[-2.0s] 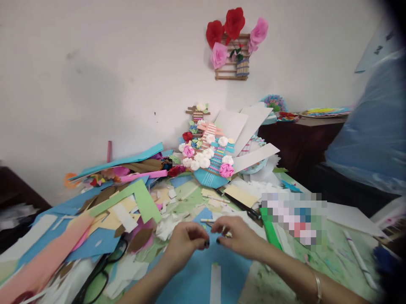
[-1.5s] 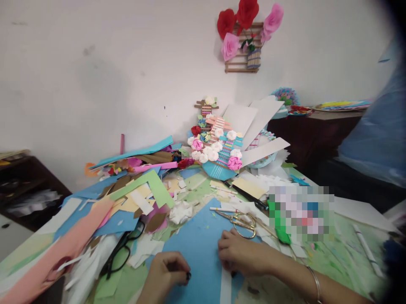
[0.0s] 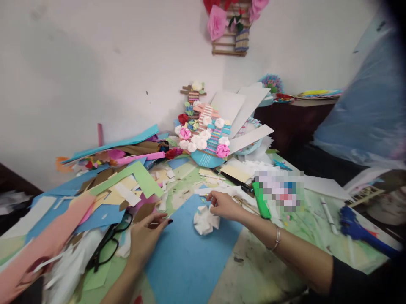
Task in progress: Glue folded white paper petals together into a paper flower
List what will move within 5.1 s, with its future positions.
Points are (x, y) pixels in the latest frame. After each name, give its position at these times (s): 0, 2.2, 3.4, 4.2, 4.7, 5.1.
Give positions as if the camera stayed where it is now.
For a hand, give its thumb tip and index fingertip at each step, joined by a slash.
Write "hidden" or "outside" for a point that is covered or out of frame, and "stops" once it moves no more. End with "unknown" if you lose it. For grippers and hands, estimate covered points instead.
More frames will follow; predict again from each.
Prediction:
white paper flower: (206, 220) (204, 236) stops
blue hot glue gun: (360, 231) hidden (242, 274) (241, 275) (240, 275) (254, 281)
left hand: (169, 219)/(166, 216) (198, 231)/(201, 222) (194, 233)/(207, 228) (196, 233)/(207, 233) (200, 233)/(207, 233) (193, 237)/(206, 226)

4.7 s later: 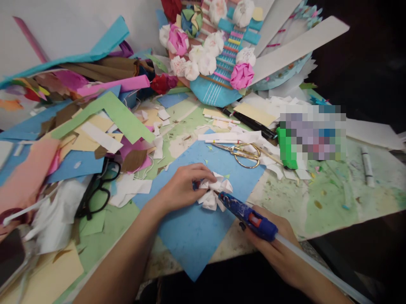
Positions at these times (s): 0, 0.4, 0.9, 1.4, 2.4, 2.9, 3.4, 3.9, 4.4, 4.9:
white paper flower: (214, 192) (214, 192) (217, 193) (216, 193) (216, 190) (219, 187) (220, 186) (224, 184) stops
blue hot glue gun: (248, 216) (263, 222) (268, 188) (246, 186) (242, 189) (244, 189) (245, 187) (252, 185) stops
left hand: (209, 186)/(219, 186) (202, 190)/(218, 178) (204, 192)/(210, 185) (201, 198)/(211, 188) (196, 198)/(216, 184) (200, 191)/(220, 178) (207, 188)/(218, 175) (211, 189)/(220, 176) (212, 190)/(221, 178) (210, 187)/(219, 167)
right hand: (246, 224)/(248, 230) (254, 228)/(253, 232) (244, 205)/(249, 197) (233, 200)/(237, 192) (235, 204)/(233, 190) (237, 200)/(236, 189) (239, 199)/(237, 187) (243, 197)/(241, 181) stops

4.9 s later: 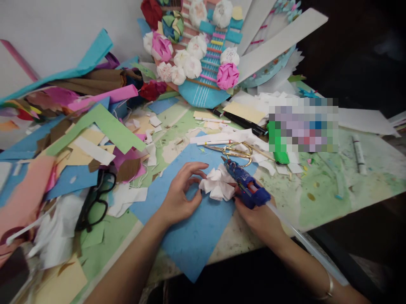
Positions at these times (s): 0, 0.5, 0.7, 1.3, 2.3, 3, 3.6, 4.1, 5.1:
left hand: (202, 190)/(209, 169) (205, 185)/(210, 178) (209, 190)/(211, 178) (210, 192)/(212, 180) (213, 195)/(218, 180) (217, 192)/(216, 185) (216, 194)/(221, 193) (220, 192)/(222, 193) (224, 195)/(215, 181)
right hand: (238, 195)/(234, 182) (237, 194)/(236, 187) (236, 194)/(235, 187) (234, 194)/(235, 189) stops

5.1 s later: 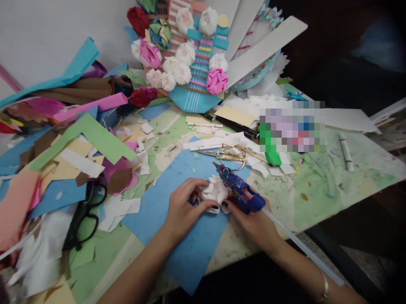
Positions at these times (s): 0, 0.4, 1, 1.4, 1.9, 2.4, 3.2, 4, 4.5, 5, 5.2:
blue hot glue gun: (240, 188) (242, 189) (241, 191) (241, 191) (242, 192) (245, 188) (247, 188) (246, 189) (244, 189) (248, 186) (248, 187)
left hand: (218, 202)/(209, 188) (216, 206)/(212, 188) (216, 205)/(210, 190) (215, 205)/(211, 189) (217, 205)/(213, 189) (217, 206)/(212, 185) (220, 205)/(217, 184) (218, 204)/(218, 185) (224, 208)/(222, 184) (220, 204)/(219, 185) (209, 201)/(216, 185)
right hand: (227, 200)/(228, 197) (228, 199)/(228, 196) (229, 201)/(226, 197) (229, 202)/(227, 198) (229, 202)/(225, 196) (229, 200)/(230, 194) (231, 199)/(231, 191) (230, 200)/(230, 194) (229, 200)/(230, 193) (231, 197)/(232, 189) (231, 197)/(230, 188)

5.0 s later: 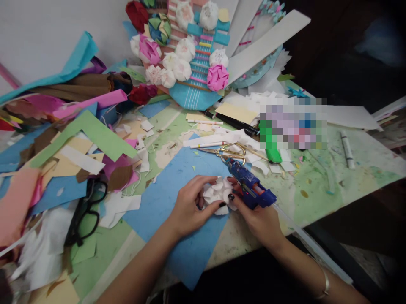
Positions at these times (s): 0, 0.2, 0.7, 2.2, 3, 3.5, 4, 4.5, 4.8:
white paper flower: (218, 194) (217, 195) (220, 196) (220, 202) (227, 201) (227, 203) (227, 204) (226, 205) (226, 207)
blue hot glue gun: (249, 183) (249, 184) (246, 180) (245, 183) (294, 207) (273, 208) (283, 214) (276, 217) (270, 217)
left hand: (221, 200)/(219, 182) (209, 197)/(217, 182) (210, 189)/(216, 188) (214, 193)/(222, 194) (219, 194)/(223, 195) (218, 196)/(219, 195) (216, 197)/(220, 198) (216, 198)/(222, 200) (216, 199)/(222, 202)
right hand: (232, 193)/(232, 186) (231, 194)/(230, 185) (231, 190)/(230, 184) (232, 192)/(229, 186) (264, 219)/(263, 210) (260, 225)/(258, 211) (266, 232)/(267, 215) (264, 233)/(264, 228) (262, 229)/(262, 226)

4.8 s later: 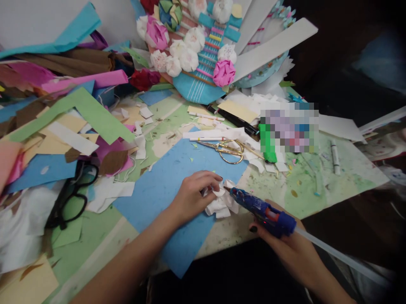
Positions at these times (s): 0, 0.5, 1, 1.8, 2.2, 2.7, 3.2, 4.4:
blue hot glue gun: (263, 211) (262, 215) (276, 219) (249, 185) (246, 189) (243, 192) (244, 190) (245, 182)
left hand: (212, 191)/(218, 195) (211, 191)/(218, 194) (211, 191)/(218, 195) (212, 189)/(220, 195) (214, 190)/(221, 198) (216, 189)/(223, 197) (217, 190)/(223, 188) (210, 187)/(219, 185)
right hand: (254, 222)/(254, 220) (253, 224)/(259, 228) (261, 227)/(266, 231) (234, 194)/(237, 186) (235, 196)/(235, 189) (233, 198)/(231, 194) (233, 197)/(232, 191) (235, 190)/(236, 186)

